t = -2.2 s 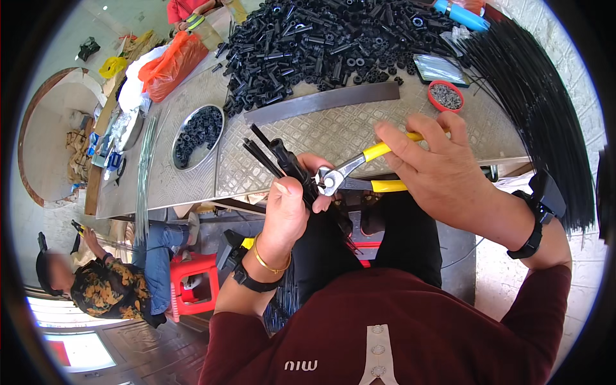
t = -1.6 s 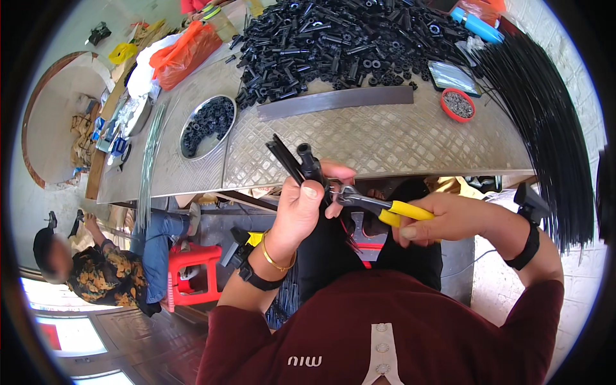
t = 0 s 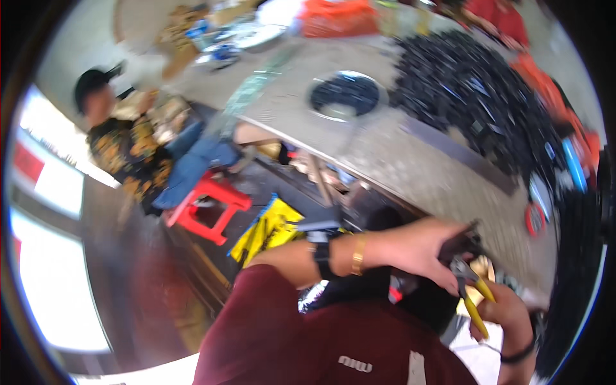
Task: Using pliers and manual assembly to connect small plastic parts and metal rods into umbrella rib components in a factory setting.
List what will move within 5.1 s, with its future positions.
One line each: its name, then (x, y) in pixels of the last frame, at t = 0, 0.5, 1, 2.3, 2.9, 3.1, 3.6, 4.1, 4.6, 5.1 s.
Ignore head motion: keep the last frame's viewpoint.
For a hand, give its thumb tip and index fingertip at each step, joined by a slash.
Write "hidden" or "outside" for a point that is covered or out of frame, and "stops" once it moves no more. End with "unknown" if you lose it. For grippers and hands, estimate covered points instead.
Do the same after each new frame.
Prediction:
yellow-handled pliers: (473, 293) (456, 275) (456, 281) (472, 240) (532, 197) (531, 196) (553, 198) (509, 204) (481, 204) (486, 207)
black umbrella rib assembly: (458, 246) (443, 215) (452, 221) (442, 192) (436, 191) (438, 191) (450, 198) (462, 206) (451, 210) (456, 211)
left hand: (450, 287)/(461, 251) (443, 237)/(460, 231) (461, 245)/(459, 249) (450, 199)/(457, 213) (437, 183)/(451, 189) (440, 186)/(451, 191) unknown
right hand: (479, 314)/(470, 278) (464, 307)/(455, 275) (470, 296)/(455, 310) (490, 264)/(490, 257) (535, 219)/(534, 211) (534, 220)/(532, 211) (543, 207)/(542, 208) (499, 217)/(491, 224) (466, 217)/(455, 231) (470, 220)/(460, 229)

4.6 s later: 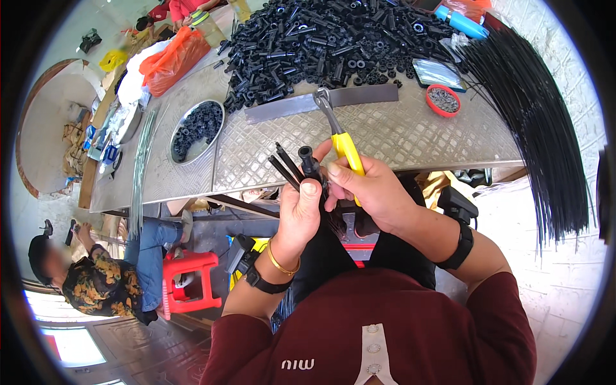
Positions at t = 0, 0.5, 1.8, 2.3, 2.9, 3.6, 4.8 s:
yellow-handled pliers: (342, 141) (349, 139) (356, 137) (356, 141) (346, 149) (370, 199) (358, 196)
black umbrella rib assembly: (303, 173) (309, 170) (316, 172) (316, 172) (312, 176) (292, 193) (283, 193)
left hand: (306, 184)/(328, 145) (315, 182)/(333, 146) (328, 184)/(341, 151) (328, 182)/(338, 149) (322, 188)/(331, 151) (345, 224)/(324, 184) (332, 208)/(315, 184)
right hand: (332, 165)/(333, 184) (337, 165)/(336, 179) (347, 169)/(342, 180) (345, 171)/(343, 184) (336, 185)/(334, 177) (398, 212)/(398, 202) (387, 206)/(387, 197)

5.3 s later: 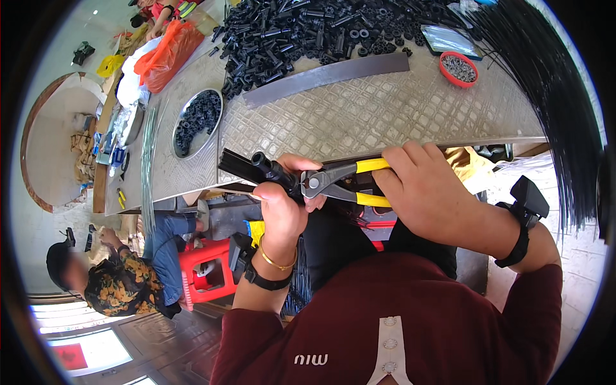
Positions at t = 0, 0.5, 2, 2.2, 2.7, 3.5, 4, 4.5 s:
yellow-handled pliers: (357, 182) (358, 182) (415, 108) stops
black umbrella rib assembly: (271, 173) (271, 172) (272, 193) (330, 237) (349, 195) (353, 232) (342, 231) (323, 221)
left hand: (250, 195)/(315, 170) (270, 192)/(313, 167) (111, 200)/(124, 187) (173, 197)/(196, 183) (353, 210)/(344, 189) (343, 225)/(340, 209) (326, 214)/(320, 213) (304, 210)/(303, 197)
right hand: (393, 193)/(393, 180) (393, 193)/(392, 181) (378, 301)/(357, 277) (453, 283)/(406, 215) (349, 214)/(361, 213) (361, 225)/(368, 220) (342, 222)/(340, 215) (323, 214)/(324, 209)

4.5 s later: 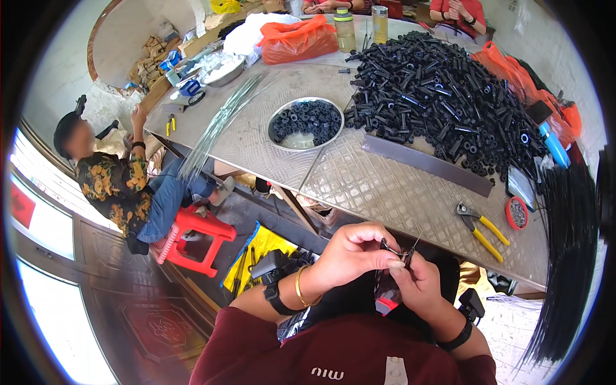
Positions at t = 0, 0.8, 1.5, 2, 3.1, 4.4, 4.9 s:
black umbrella rib assembly: (393, 274) (402, 280) (401, 269) (410, 258) (411, 249) (413, 264) (412, 271)
small round black plastic cap: hidden hidden (384, 185) (407, 204) (413, 205) (410, 226) (406, 235)
left hand: (392, 260)/(395, 250) (314, 140)/(313, 131) (374, 176)/(381, 178) (402, 192)/(406, 192) (405, 196)/(411, 194) (401, 244)/(416, 220) (397, 247)/(413, 228)
right hand: (391, 269)/(391, 265) (401, 278)/(399, 273) (395, 258)/(397, 259) (401, 239)/(398, 245) (409, 236)/(405, 244) (402, 250)/(398, 249) (397, 260)/(396, 259)

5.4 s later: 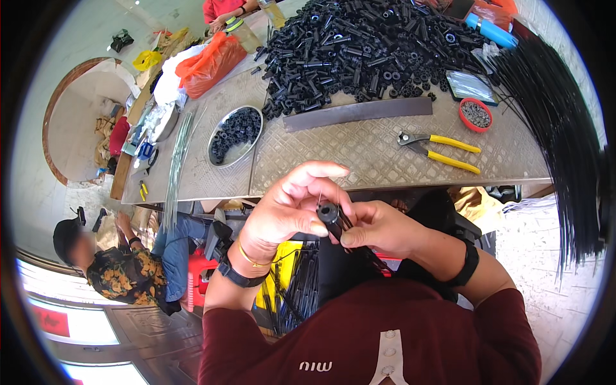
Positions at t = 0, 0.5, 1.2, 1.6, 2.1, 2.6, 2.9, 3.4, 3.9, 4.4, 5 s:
yellow-handled pliers: (436, 149) (436, 149) (436, 149) (436, 149) (436, 149) (436, 149) (436, 149) (436, 149) (436, 149) (430, 144) (398, 176)
black umbrella rib assembly: (350, 235) (348, 233) (342, 213) (331, 219) (353, 215) (358, 207) (340, 215) (353, 220) (357, 214) (353, 227) (353, 218)
small round black plastic cap: (327, 211) (329, 216) (329, 192) (320, 204) (338, 193) (347, 196) (329, 205) (343, 204) (351, 202) (348, 209) (344, 197)
left hand: (324, 227)/(343, 172) (324, 242)/(341, 169) (321, 202)/(327, 168) (326, 215)/(321, 198) (348, 208)/(340, 188) (370, 217)/(349, 191) (349, 204)/(336, 203) (364, 213)/(353, 204) (368, 208)/(360, 201) (339, 210)/(375, 199) (326, 182)/(360, 187)
right hand: (337, 240)/(344, 235) (345, 247)/(347, 230) (323, 223)/(335, 235) (318, 227)/(329, 237) (339, 215)/(339, 205) (342, 212)/(339, 202) (330, 226)/(330, 217) (357, 219)/(357, 175) (366, 195)/(381, 193) (442, 163)/(447, 148) (433, 170)/(426, 159)

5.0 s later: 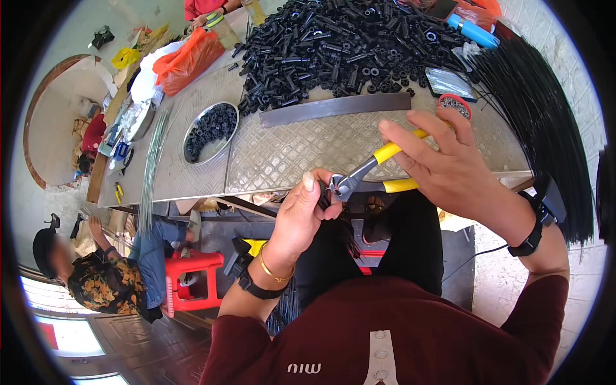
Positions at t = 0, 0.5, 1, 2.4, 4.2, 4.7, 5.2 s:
yellow-handled pliers: (378, 169) (387, 196) (391, 230) (383, 227) (445, 89) (447, 85) (464, 83)
black umbrella rib assembly: (333, 214) (342, 227) (337, 228) (334, 215) (345, 208) stops
small round black plastic cap: (322, 193) (319, 204) (321, 217) (329, 206) (317, 195) (318, 196) (330, 193)
left hand: (305, 177)/(339, 182) (336, 208)/(346, 183) (355, 247)/(350, 211) (314, 199)/(360, 201) (293, 177)/(342, 183) (294, 178)/(342, 184) (309, 172)/(354, 178)
right hand: (414, 163)/(406, 152) (416, 211)/(413, 201) (418, 250)/(391, 224) (406, 234)/(400, 252) (452, 110)/(450, 99) (451, 102)/(452, 95) (462, 100)/(457, 99)

